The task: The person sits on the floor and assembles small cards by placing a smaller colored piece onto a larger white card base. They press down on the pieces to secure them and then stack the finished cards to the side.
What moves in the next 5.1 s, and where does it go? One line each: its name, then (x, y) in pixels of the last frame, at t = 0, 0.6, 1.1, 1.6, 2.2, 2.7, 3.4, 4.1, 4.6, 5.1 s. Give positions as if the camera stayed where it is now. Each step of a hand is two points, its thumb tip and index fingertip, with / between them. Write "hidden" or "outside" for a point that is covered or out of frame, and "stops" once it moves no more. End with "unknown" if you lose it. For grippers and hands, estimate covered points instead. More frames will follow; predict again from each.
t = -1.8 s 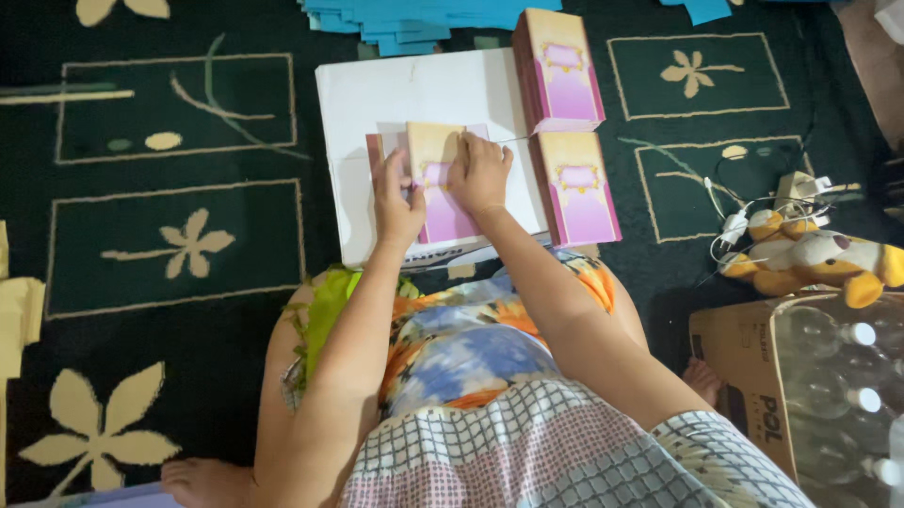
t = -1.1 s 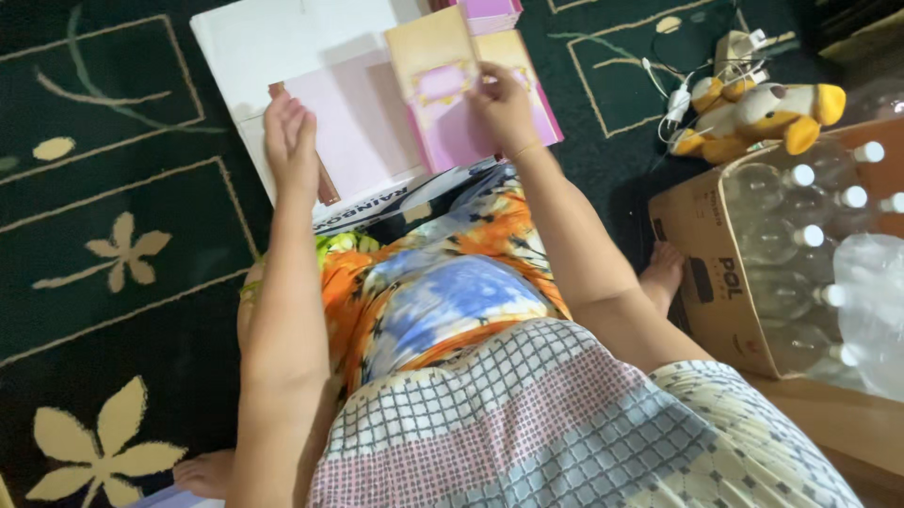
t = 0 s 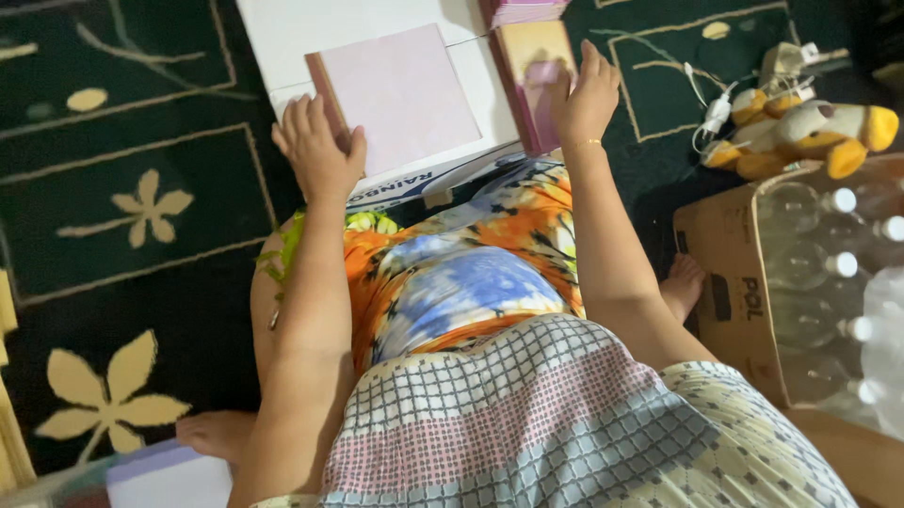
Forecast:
pink and gold folding card: (395, 102) (395, 102) (395, 102) (395, 102) (385, 97) (374, 97) (403, 99) stops
left hand: (359, 128)/(321, 100) (369, 129)/(325, 88) (367, 126)/(323, 87) (365, 123)/(303, 86) (335, 114)/(316, 86) (318, 93)/(312, 98) (392, 123)/(376, 74) stops
right hand: (567, 69)/(586, 42) (368, 76)/(376, 35) (387, 126)/(396, 81) (406, 156)/(389, 123) (425, 107)/(435, 75) (432, 104)/(433, 82) (464, 87)/(457, 63) (396, 93)/(402, 53) (393, 76)/(398, 37) (413, 126)/(409, 83)

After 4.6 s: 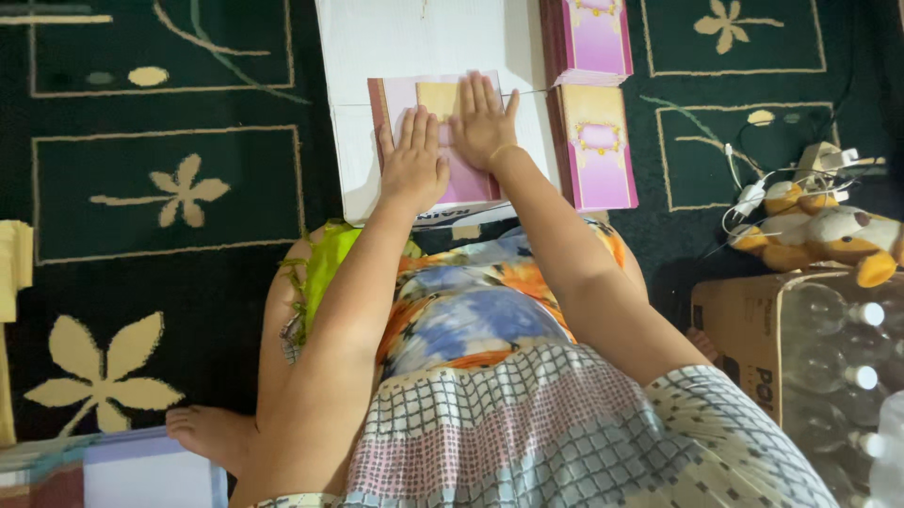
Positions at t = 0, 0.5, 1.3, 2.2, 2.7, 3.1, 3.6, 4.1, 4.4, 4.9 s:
pink and gold folding card: (453, 140) (451, 140) (454, 140) (452, 140) (445, 139) (531, 147) (589, 140) (589, 145) hidden hidden
stack of folded pink and gold cards: (593, 147) (593, 147) (593, 147) (593, 147) (593, 147) (593, 147) (593, 147) (587, 148) (592, 157) (574, 144)
left hand: (445, 160)/(434, 118) (448, 158)/(430, 114) (462, 218)/(440, 178) (438, 143)/(404, 120) (434, 164)/(427, 159) (510, 179)/(501, 160) (578, 173)/(547, 139) (580, 171)/(556, 158) (558, 173)/(559, 145) (540, 153)/(544, 135)
right hand: (451, 116)/(462, 80) (461, 166)/(465, 125) (460, 165)/(464, 124) (460, 164)/(467, 125) (460, 162)/(469, 121) (553, 164)/(573, 126) (601, 157)/(635, 124) (595, 167)/(620, 137) (595, 184)/(636, 153) (581, 174)/(596, 167)

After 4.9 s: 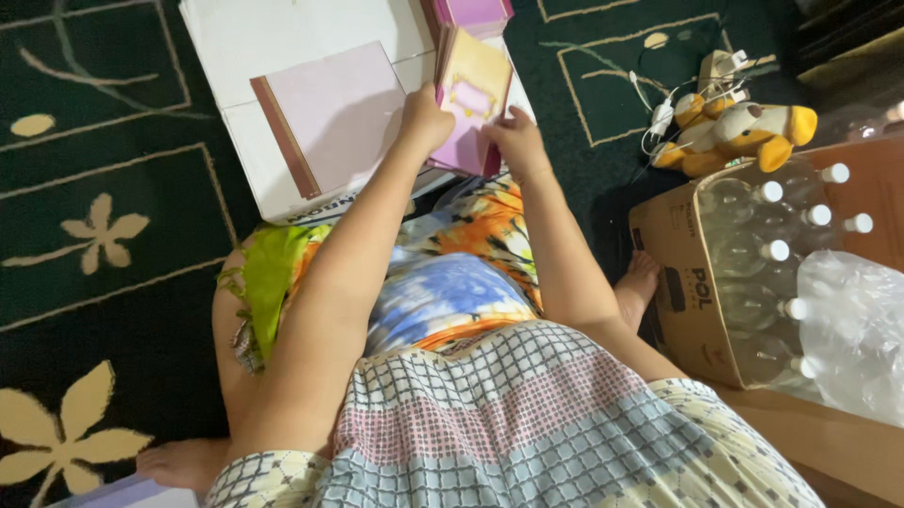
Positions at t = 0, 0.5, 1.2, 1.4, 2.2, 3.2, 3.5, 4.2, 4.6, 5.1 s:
stack of folded pink and gold cards: (470, 102) (477, 133) (463, 85) (456, 91) (458, 83) (459, 68) outside outside outside outside
left hand: (441, 118)/(441, 99) (449, 124)/(431, 128) (431, 101)/(425, 63) (427, 111)/(417, 67) (410, 119)/(434, 81) (428, 107)/(380, 69) (462, 23)/outside (439, 4)/outside (440, 6)/outside (418, 19)/outside
right hand: (485, 129)/(499, 119) (483, 157)/(493, 149) (478, 105)/(490, 75) (482, 110)/(493, 72) (502, 70)/(467, 22) (494, 86)/(505, 62) outside outside outside outside

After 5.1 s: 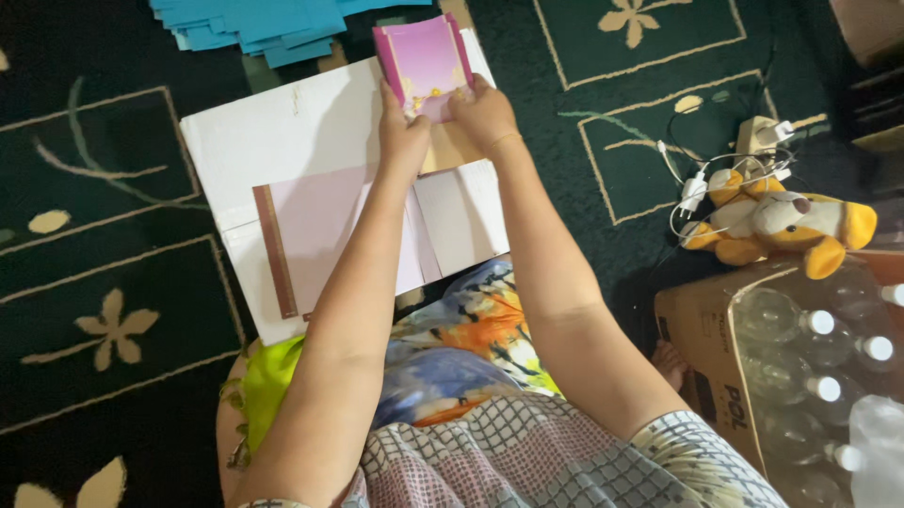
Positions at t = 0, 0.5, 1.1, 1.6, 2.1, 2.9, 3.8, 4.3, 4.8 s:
stack of folded pink and gold cards: (431, 95) (440, 88) (449, 104) stops
pink and gold folding card: (328, 240) (328, 240) (328, 240) (328, 240) (328, 240) (326, 239) (321, 249) (352, 231) (362, 233)
left hand: (418, 119)/(380, 77) (416, 101)/(386, 65) (327, 263)/(297, 228) (309, 264)/(273, 231) (309, 260)/(261, 232) (292, 238)/(257, 230) (260, 245)/(255, 245) (327, 236)/(337, 218) (354, 255)/(337, 220)
right hand: (460, 97)/(458, 86) (462, 97)/(471, 67) (350, 274)/(338, 236) (330, 249)/(322, 208) (301, 202)/(308, 158) (354, 298)/(378, 226) (358, 303)/(371, 230) (378, 293)/(375, 228) (385, 287)/(383, 253)

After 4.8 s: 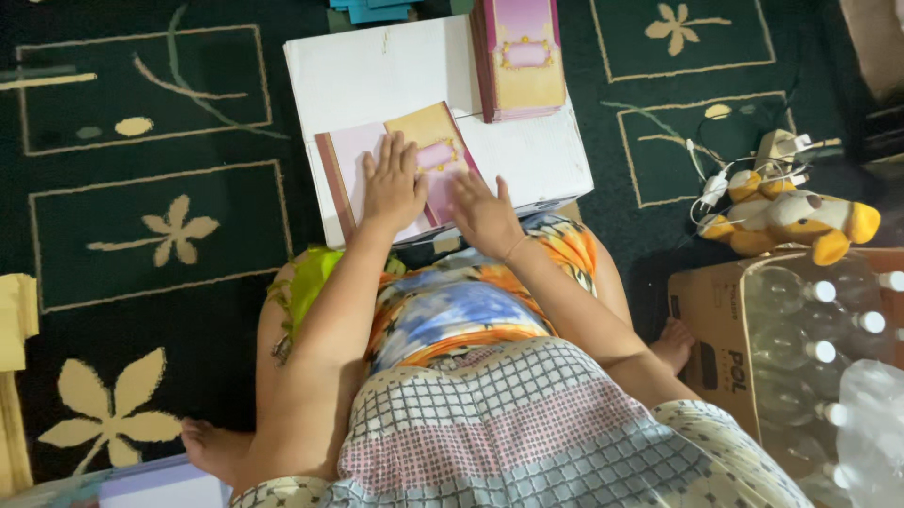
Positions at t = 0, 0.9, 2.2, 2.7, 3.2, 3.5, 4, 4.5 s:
pink and gold folding card: (435, 161) (429, 163) (431, 165) (433, 166) (435, 167) (500, 195) (537, 171) (536, 170)
left hand: (425, 178)/(414, 147) (424, 178)/(410, 143) (435, 210)/(414, 175) (430, 197)/(414, 159) (393, 199)/(362, 166) (391, 200)/(361, 166) (389, 197)/(359, 164) (383, 203)/(360, 168)
right hand: (449, 210)/(449, 182) (437, 168)/(435, 137) (442, 184)/(443, 149) (442, 183)/(442, 147) (415, 197)/(421, 157) (486, 233)/(485, 187) (519, 197)/(520, 156) (384, 188)/(382, 150)

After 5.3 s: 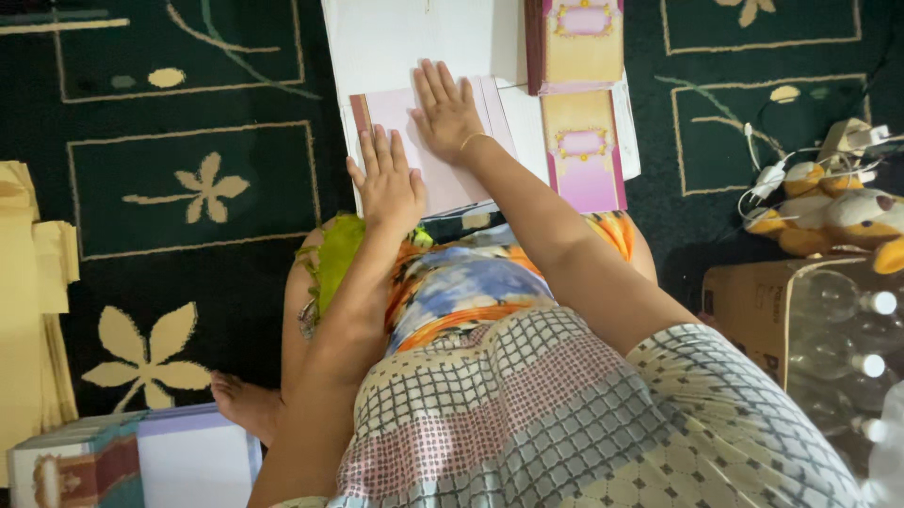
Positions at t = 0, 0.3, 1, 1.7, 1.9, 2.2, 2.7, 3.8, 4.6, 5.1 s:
pink and gold folding card: (427, 152) (427, 152) (416, 193) (442, 182) (458, 164) (453, 166) (449, 146) (455, 156) (460, 148) (462, 153)
left hand: (417, 172)/(394, 131) (417, 171)/(394, 132) (360, 174)/(347, 171) (353, 132)/(383, 127) (438, 155)/(443, 146) (441, 168)/(429, 122) (437, 167)/(428, 123) (437, 161)/(428, 120) (444, 142)/(421, 102) (452, 216)/(435, 173)
right hand: (413, 108)/(417, 70) (454, 195)/(450, 155) (472, 183)/(478, 141) (479, 173)/(481, 138) (486, 185)/(487, 142) (505, 166)/(504, 127) (440, 127)/(442, 87) (459, 187)/(464, 147) stops

